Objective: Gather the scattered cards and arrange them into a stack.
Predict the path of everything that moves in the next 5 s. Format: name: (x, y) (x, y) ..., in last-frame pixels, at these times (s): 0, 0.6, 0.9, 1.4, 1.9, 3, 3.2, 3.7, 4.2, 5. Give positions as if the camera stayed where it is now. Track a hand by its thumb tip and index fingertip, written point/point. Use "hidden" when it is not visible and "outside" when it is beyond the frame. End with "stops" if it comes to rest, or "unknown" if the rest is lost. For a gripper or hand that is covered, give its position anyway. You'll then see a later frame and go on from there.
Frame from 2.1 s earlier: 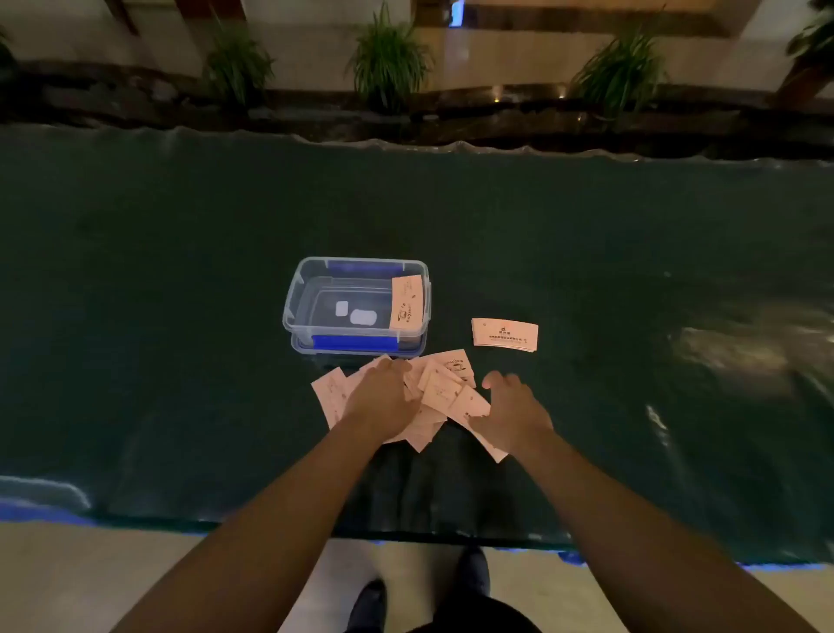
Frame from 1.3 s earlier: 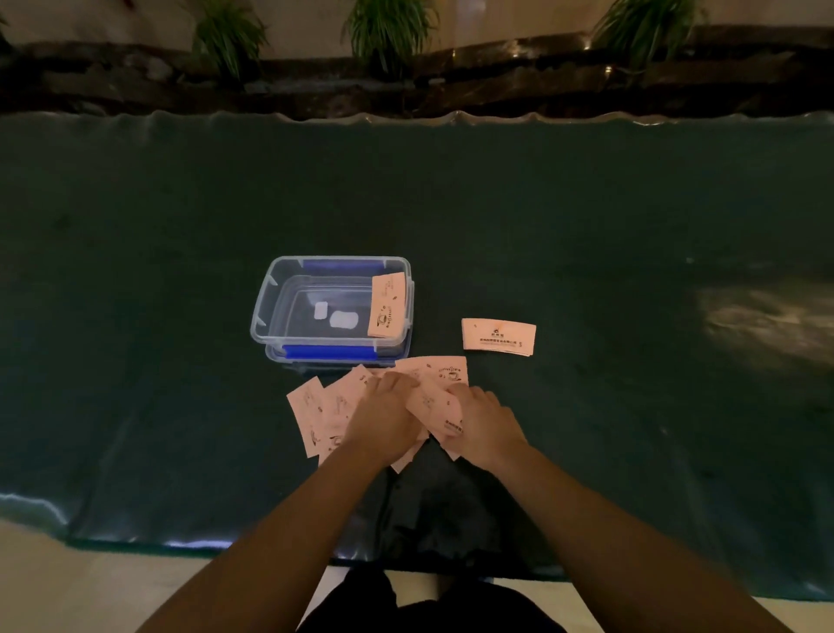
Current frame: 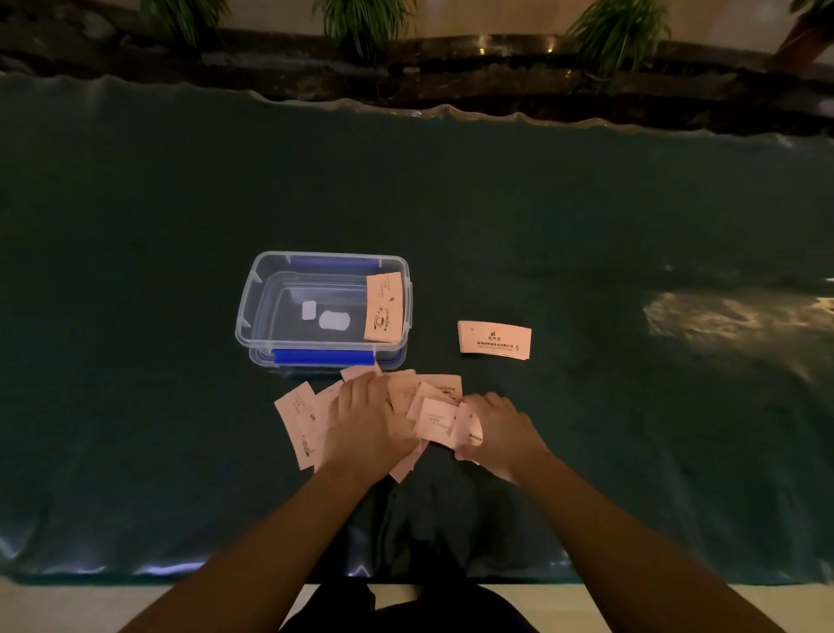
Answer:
bunch of pink cards: (430, 416) (430, 417) (478, 434) (489, 445) (501, 452) (455, 453) (457, 453) (488, 456) (483, 466) (485, 449)
left hand: (418, 429)/(381, 370) (414, 426)/(383, 380) (381, 404)/(363, 397) (425, 439)/(392, 390) (390, 421)/(390, 400) (417, 447)/(412, 420) (429, 467)/(436, 436) (427, 463)/(418, 429) (410, 436)/(403, 390) (412, 456)/(424, 409)
right hand: (455, 451)/(462, 398) (458, 454)/(458, 389) (462, 449)/(486, 411) (462, 441)/(493, 415) (473, 447)/(504, 422) (437, 451)/(452, 443) (453, 458)/(466, 445) (481, 462)/(484, 446) (477, 478)/(486, 438) (477, 474)/(480, 439)

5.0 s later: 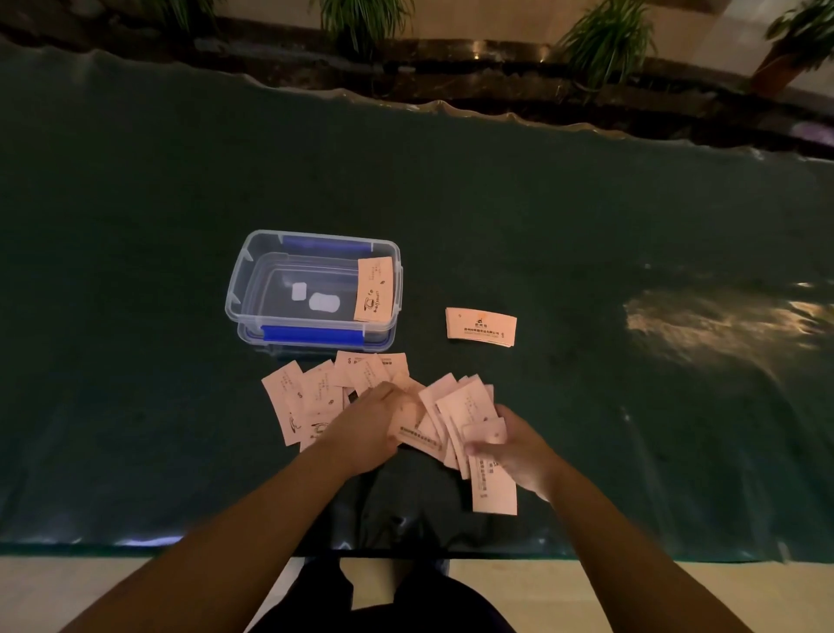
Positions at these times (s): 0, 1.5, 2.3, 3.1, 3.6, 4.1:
bunch of pink cards: (469, 428) (463, 437) (446, 421) (403, 427) (413, 427) (422, 421)
left hand: (398, 433)/(411, 390) (426, 449)/(418, 423) (371, 443)/(375, 386) (358, 433)/(349, 410) (375, 423)/(383, 393) (384, 432)/(372, 387)
right hand: (461, 451)/(464, 420) (457, 445)/(457, 427) (435, 424)/(443, 397) (397, 431)/(397, 407) (408, 435)/(407, 419) (423, 426)/(419, 409)

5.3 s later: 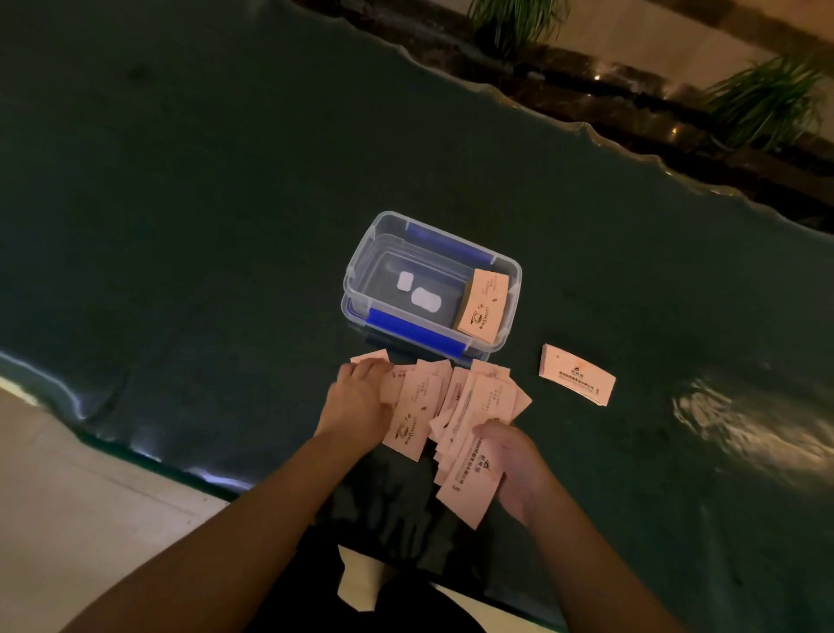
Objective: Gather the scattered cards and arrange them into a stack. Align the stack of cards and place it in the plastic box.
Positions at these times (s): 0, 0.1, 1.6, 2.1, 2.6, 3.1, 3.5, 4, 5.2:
bunch of pink cards: (469, 428) (465, 430) (404, 424) (394, 430) (454, 451) (570, 439) (607, 437) (605, 401) (579, 401)
left hand: (390, 400)/(390, 359) (398, 401)/(395, 358) (407, 407)/(407, 400) (399, 431)/(415, 418) (464, 462)/(473, 444) (595, 466)/(579, 426) (602, 451)/(587, 406) (598, 407)/(574, 355) (584, 387)/(566, 385)
right hand: (470, 437)/(470, 413) (463, 438)/(463, 412) (420, 415)/(416, 388) (410, 423)/(408, 401) (464, 439)/(465, 403) (624, 479)/(625, 442) (629, 488)/(642, 440) (621, 425)/(643, 382) (597, 407)/(589, 404)

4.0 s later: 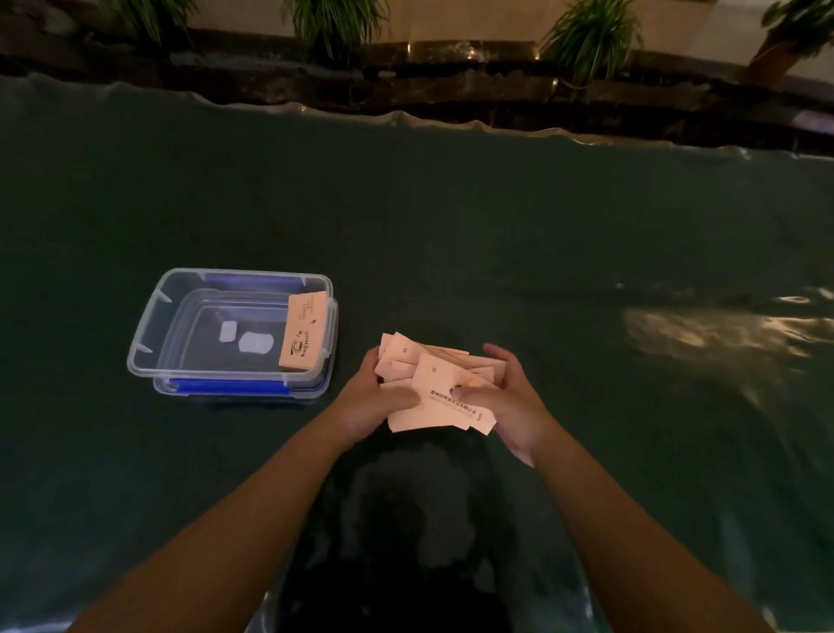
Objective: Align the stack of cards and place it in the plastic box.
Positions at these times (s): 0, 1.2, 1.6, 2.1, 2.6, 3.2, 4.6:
bunch of pink cards: (438, 388) (425, 394) (421, 423) (425, 403) (406, 402) (425, 408) (404, 414)
left hand: (422, 399)/(401, 351) (419, 380)/(412, 381) (419, 394)/(422, 404) (357, 347)/(418, 365) (377, 365)/(405, 366) (429, 438)/(404, 365) (430, 475)/(385, 359)
right hand: (454, 407)/(476, 354) (436, 395)/(444, 391) (434, 421)/(426, 421) (446, 409)/(431, 399) (430, 416)/(434, 407) (424, 457)/(418, 398) (392, 470)/(426, 368)

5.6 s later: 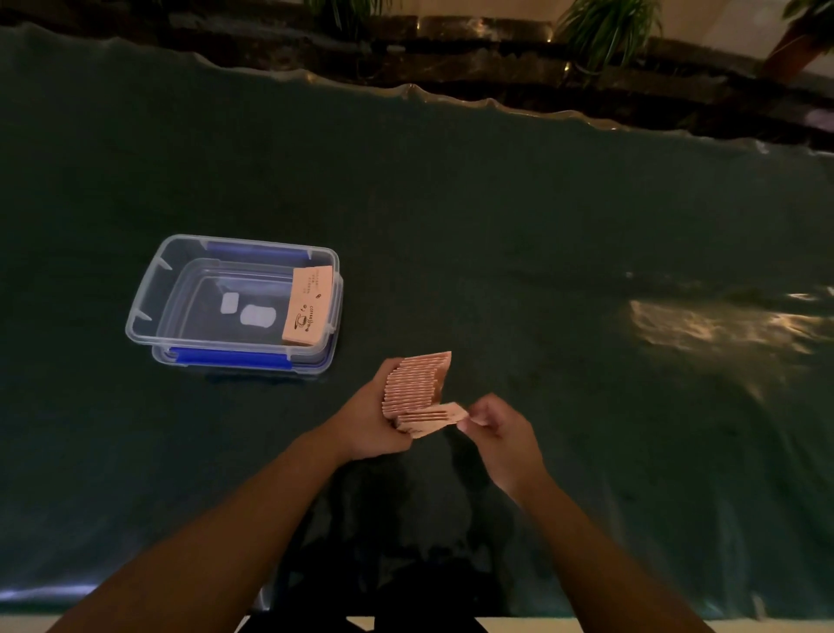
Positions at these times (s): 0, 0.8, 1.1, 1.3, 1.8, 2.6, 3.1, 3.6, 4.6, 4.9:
bunch of pink cards: (420, 393) (416, 391) (415, 390) (407, 393) (409, 390) (416, 374) (434, 387) (432, 396) (431, 397) (430, 388)
left hand: (414, 438)/(418, 364) (424, 434)/(417, 355) (425, 435)/(409, 347) (427, 441)/(401, 349) (430, 436)/(404, 348) (426, 415)/(437, 379) (415, 429)/(404, 355) (418, 433)/(402, 350) (423, 433)/(402, 363) (412, 428)/(401, 362)
right hand: (461, 426)/(463, 428) (409, 443)/(438, 355) (405, 441)/(430, 357) (390, 436)/(423, 354) (390, 432)/(414, 364) (425, 435)/(428, 380) (452, 438)/(469, 359) (446, 437)/(480, 359) (448, 435)/(468, 379) (437, 439)/(450, 378)

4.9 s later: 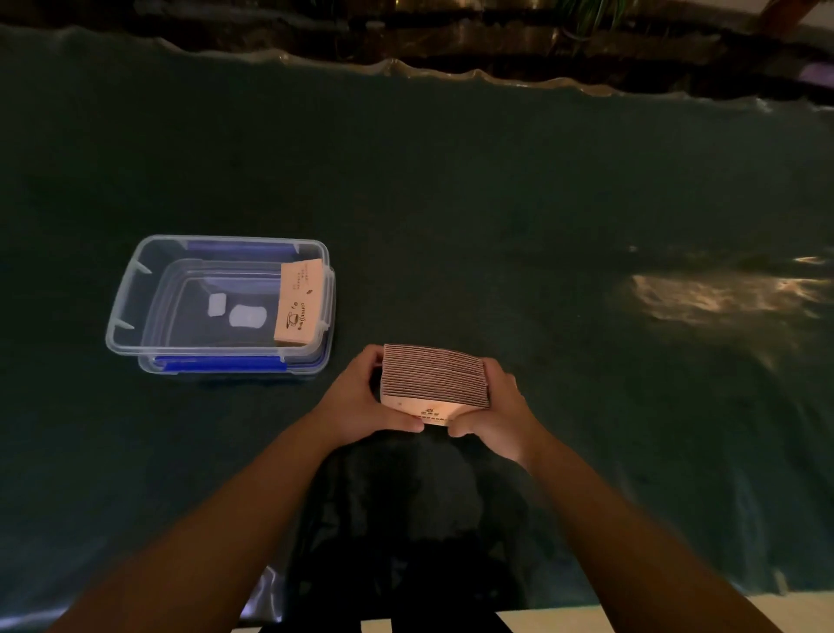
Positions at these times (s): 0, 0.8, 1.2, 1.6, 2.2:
bunch of pink cards: (434, 382) (248, 283) (198, 269) (229, 299) (227, 300)
left hand: (418, 425)/(401, 357) (230, 291)/(248, 267) (188, 252)/(205, 250) (223, 273)/(229, 280) (218, 275)/(223, 282)
right hand: (445, 435)/(454, 371) (255, 293)/(294, 249) (199, 265)/(218, 253) (227, 284)/(246, 293) (229, 294)/(240, 297)

